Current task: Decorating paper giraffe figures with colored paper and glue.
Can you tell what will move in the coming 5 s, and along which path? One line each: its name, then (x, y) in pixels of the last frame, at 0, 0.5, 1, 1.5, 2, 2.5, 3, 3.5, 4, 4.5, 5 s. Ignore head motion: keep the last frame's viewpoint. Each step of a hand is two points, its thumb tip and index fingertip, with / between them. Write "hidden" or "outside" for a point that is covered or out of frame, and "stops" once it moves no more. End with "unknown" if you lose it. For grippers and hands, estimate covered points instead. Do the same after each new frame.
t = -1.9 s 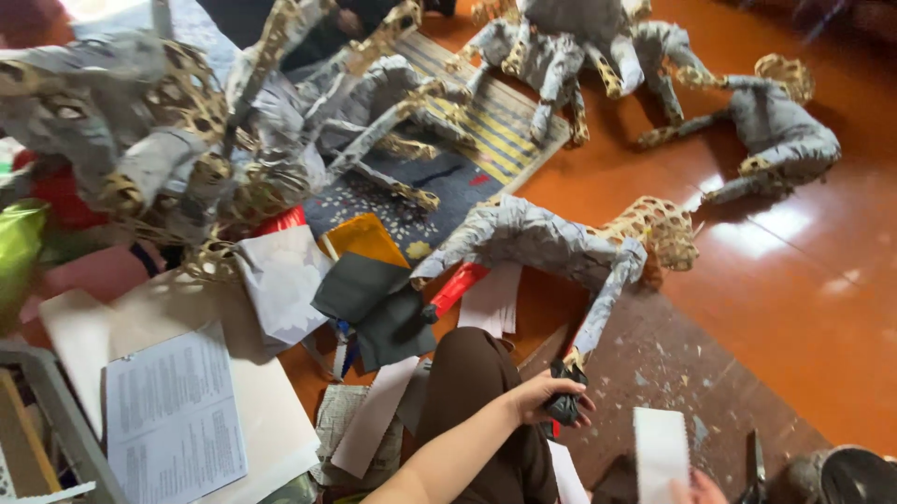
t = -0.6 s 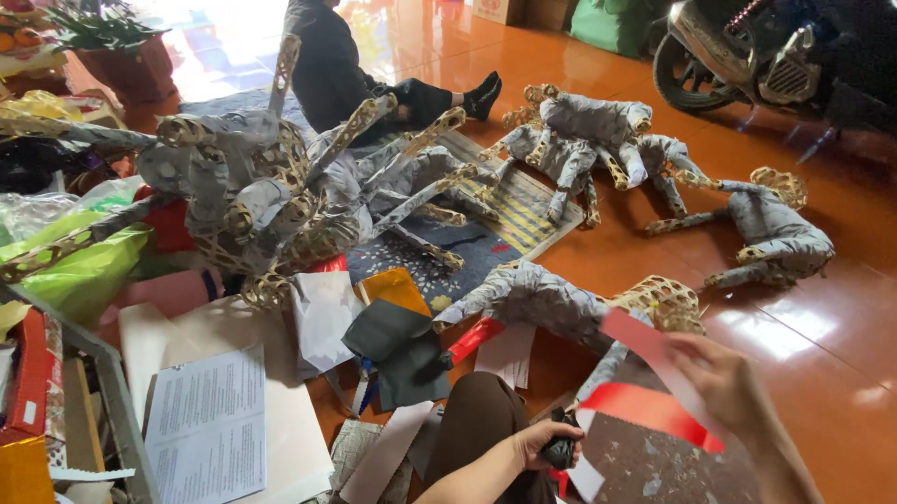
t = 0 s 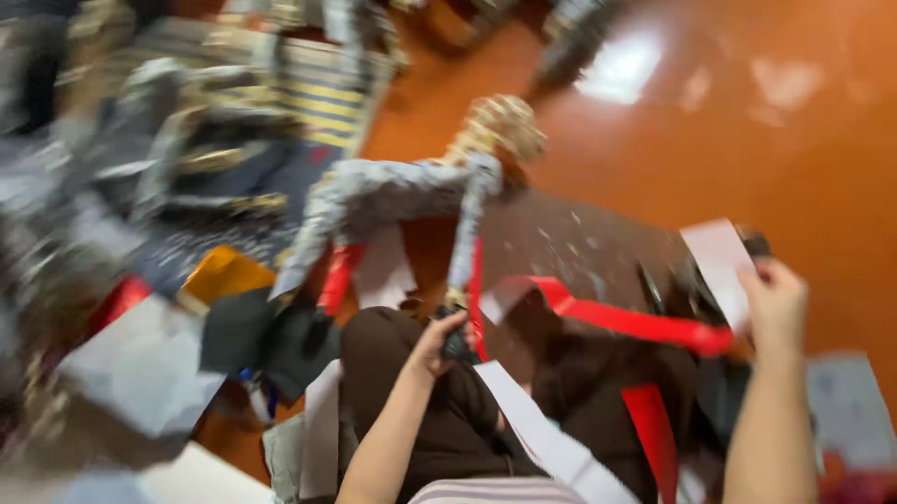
paper-covered woven giraffe figure with red legs: (406, 193) (456, 193) (410, 192) (418, 219) (409, 219) (402, 210) (402, 210) (402, 210) (402, 210) (402, 207) (396, 214)
long red paper strip with white back: (645, 325) (636, 322) (617, 325) (571, 323) (516, 331) (514, 327) (511, 314) (510, 299) (514, 298) (518, 298) (522, 306)
left hand: (462, 313)/(465, 319) (473, 332)/(484, 310) (460, 322)/(465, 331) (491, 316)/(496, 309) (466, 295)/(493, 312) (426, 312)/(455, 321) (460, 309)/(462, 313) (452, 302)/(460, 312) (462, 303)/(467, 310) (463, 306)/(465, 300) (489, 319)/(489, 302)
right hand: (741, 269)/(744, 270) (744, 280)/(759, 282) (710, 277)/(711, 282) (588, 304)/(582, 290) (479, 340)/(469, 326) (475, 339)/(467, 325) (504, 329)/(497, 361) (510, 306)/(503, 308) (507, 303)/(496, 314) (508, 302)/(499, 308) (516, 308)/(508, 309)

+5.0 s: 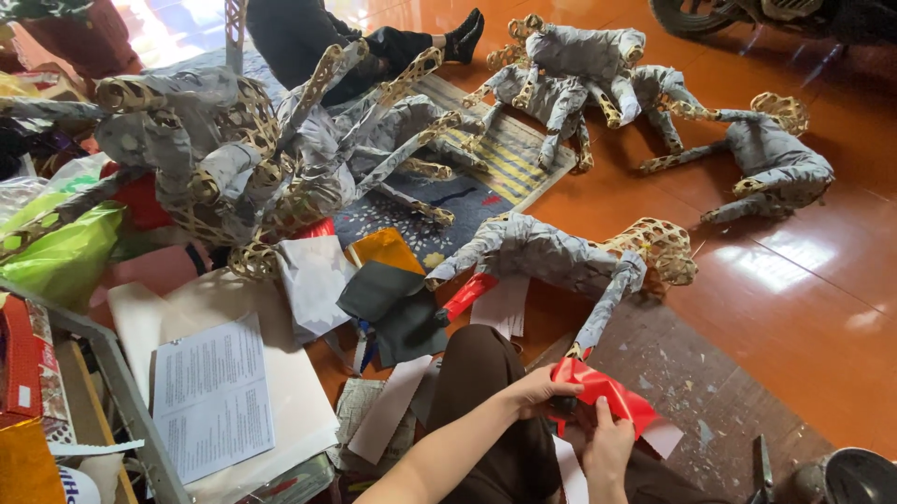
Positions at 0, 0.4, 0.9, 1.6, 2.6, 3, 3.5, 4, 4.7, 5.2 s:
paper-covered woven giraffe figure with red legs: (563, 255) (561, 255) (570, 258) (563, 263) (546, 273) (541, 273) (548, 270) (537, 272) (527, 273) (540, 264)
long red paper strip with white back: (614, 396) (616, 404) (620, 402) (615, 402) (557, 394) (548, 388) (571, 315) (627, 383) (643, 424) (628, 399)
left hand: (583, 387)/(585, 374) (585, 390)/(584, 377) (579, 376)/(594, 382) (572, 375)/(593, 407) (542, 408)/(535, 419) (551, 398)/(537, 388) (611, 354)/(614, 335) (564, 381)/(578, 387) (571, 407)/(565, 393) (547, 376)/(555, 381)
right hand: (604, 396)/(595, 393) (575, 388)/(581, 371) (580, 361)/(608, 355) (577, 375)/(574, 370) (564, 386)/(561, 385) (565, 384)/(556, 384) (555, 391)/(566, 379) (590, 387)/(581, 388) (685, 450)/(666, 456) (548, 373)/(571, 366)

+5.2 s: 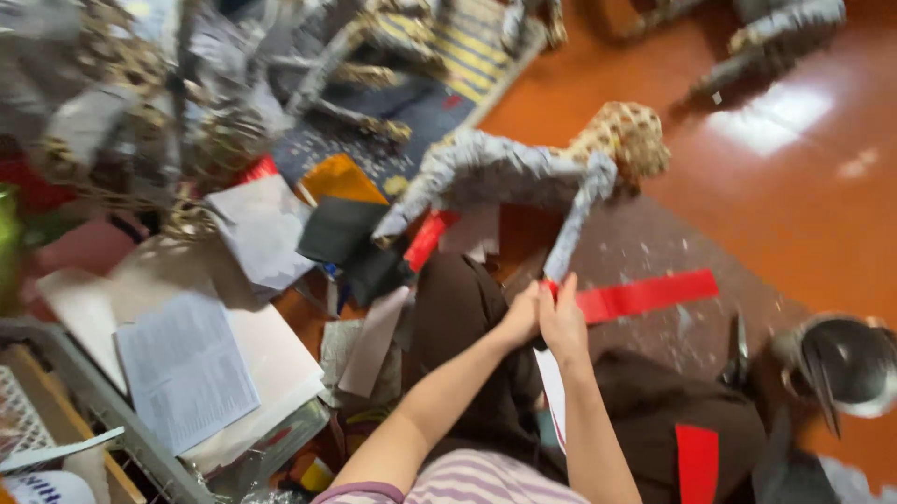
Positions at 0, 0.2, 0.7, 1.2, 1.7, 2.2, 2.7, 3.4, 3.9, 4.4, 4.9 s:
paper-covered woven giraffe figure with red legs: (521, 171) (532, 165) (546, 177) (567, 180) (552, 176) (548, 176) (554, 177) (542, 181) stops
long red paper strip with white back: (631, 297) (636, 297) (623, 305) (556, 239) (599, 325) (615, 319) (569, 327) (622, 299) (582, 293) (568, 305) (599, 280)
left hand: (546, 285)/(555, 288) (559, 292)/(548, 289) (544, 306)/(562, 313) (599, 246)/(590, 206) (575, 316)/(568, 294) (570, 325)/(564, 300) (583, 350)/(566, 283) (615, 301)/(626, 255) (566, 304)/(559, 269) (583, 320)/(552, 257) (618, 264)/(633, 228)
right hand: (544, 286)/(569, 273) (563, 288)/(578, 279) (554, 303)/(556, 292) (564, 307)/(600, 292) (593, 314)/(584, 311) (594, 329)/(591, 319) (568, 293)/(562, 288) (591, 303)/(580, 301) (582, 296)/(570, 299) (576, 263)/(564, 260) (596, 275)/(581, 281)

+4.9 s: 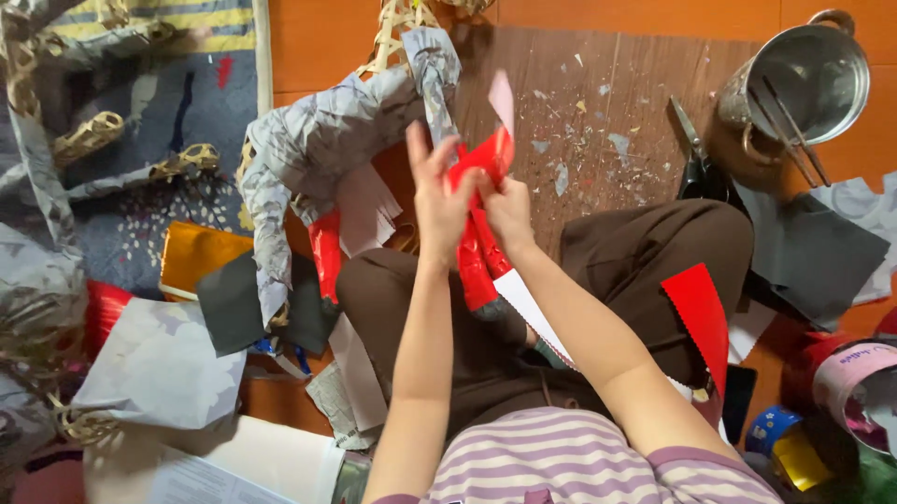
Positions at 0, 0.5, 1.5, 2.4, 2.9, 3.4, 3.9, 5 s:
paper-covered woven giraffe figure with red legs: (348, 123) (344, 131) (364, 136) (358, 138) (347, 139) (347, 139) (347, 139) (336, 138)
long red paper strip with white back: (476, 189) (477, 223) (516, 220) (506, 213) (482, 222) (471, 226) (464, 223) (460, 228)
dark glue chopstick: (779, 137) (779, 137) hidden (718, 100) (502, 180) (526, 135) (805, 82) (779, 98)
left hand: (474, 170)/(449, 133) (477, 198)/(443, 166) (453, 168)/(412, 137) (453, 152)/(455, 129) (462, 174)/(450, 143) (459, 174)/(448, 129) (452, 157)/(438, 121) (475, 167)/(459, 149)
right hand: (479, 172)/(472, 186) (477, 185)/(475, 180) (703, 127)/(698, 124) (731, 170)/(718, 157) (549, 205)/(534, 190) (562, 172)/(549, 154) (775, 120)/(781, 106) (484, 161)/(478, 151)

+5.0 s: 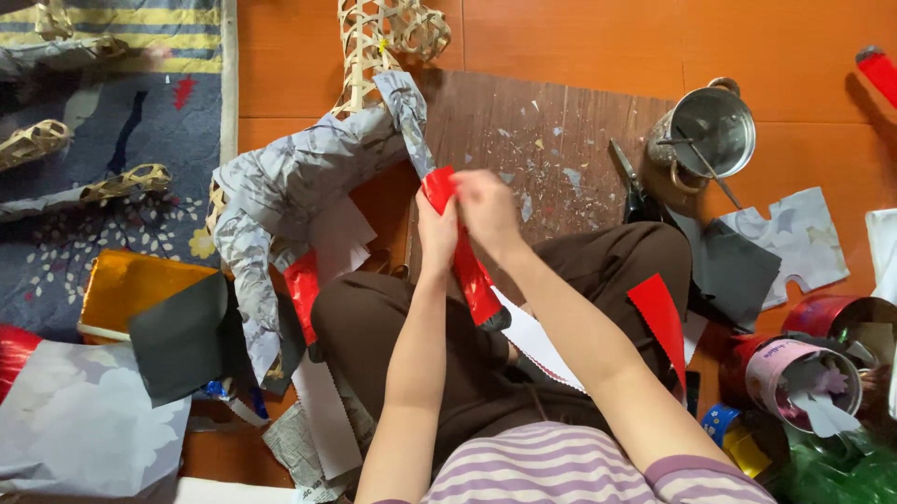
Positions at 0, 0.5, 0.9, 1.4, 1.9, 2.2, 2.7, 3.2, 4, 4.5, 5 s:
paper-covered woven giraffe figure with red legs: (311, 161) (320, 160) (336, 146) (348, 144) (402, 132) (515, 56) (551, 81) stops
long red paper strip with white back: (460, 245) (462, 238) (475, 236) (471, 233) (478, 207) (633, 133) stops
black paper square: (729, 277) (729, 277) (729, 277) (729, 277) (729, 277) (729, 277) (729, 277) (721, 259) (693, 234) (682, 264) (560, 263)
left hand: (451, 193)/(433, 177) (485, 236)/(439, 219) (512, 257)/(503, 239) (471, 253)/(454, 229) (265, 307)/(234, 295) (394, 213)/(388, 198) (455, 268)/(457, 260) (469, 269)/(473, 263) (494, 288)/(495, 289) (547, 308)/(549, 301) (549, 302)/(549, 296)
right hand: (462, 187)/(456, 179) (425, 163)/(423, 175) (427, 146)/(427, 161) (452, 136)/(437, 154) (502, 260)/(486, 236) (670, 195)/(688, 176) (707, 315)/(718, 297) (721, 292)/(731, 302) (696, 283)/(714, 261) (651, 290)/(661, 298) (560, 321)/(575, 318)

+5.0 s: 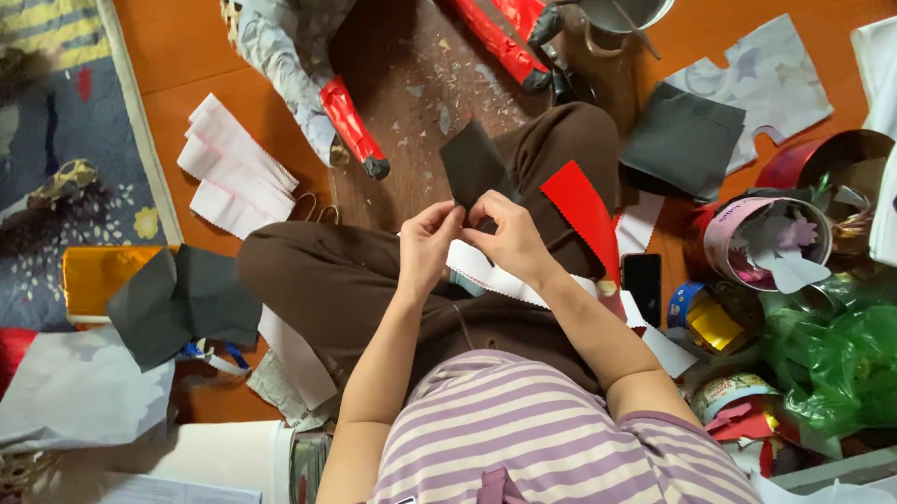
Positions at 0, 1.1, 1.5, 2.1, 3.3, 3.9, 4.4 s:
paper-covered woven giraffe figure with red legs: (287, 21) (287, 21) (287, 21) (287, 21) outside outside outside
black paper square: (474, 168) (472, 189) (465, 181) (426, 212) (279, 164) (313, 163) (343, 177)
black paper sheet: (482, 165) (477, 186) (478, 172) (790, 108) (662, 79) stops
left hand: (459, 213)/(463, 208) (459, 213)/(468, 205) (464, 207)/(465, 216) (405, 225)/(406, 211) (282, 198)/(312, 166) (335, 164)/(342, 150) (331, 151)/(334, 137)
right hand: (461, 231)/(478, 225) (473, 219)/(473, 224) (476, 219)/(476, 222) (751, 169)/(750, 165) (321, 156)/(323, 146) (306, 129)/(309, 113) (328, 150)/(314, 133)

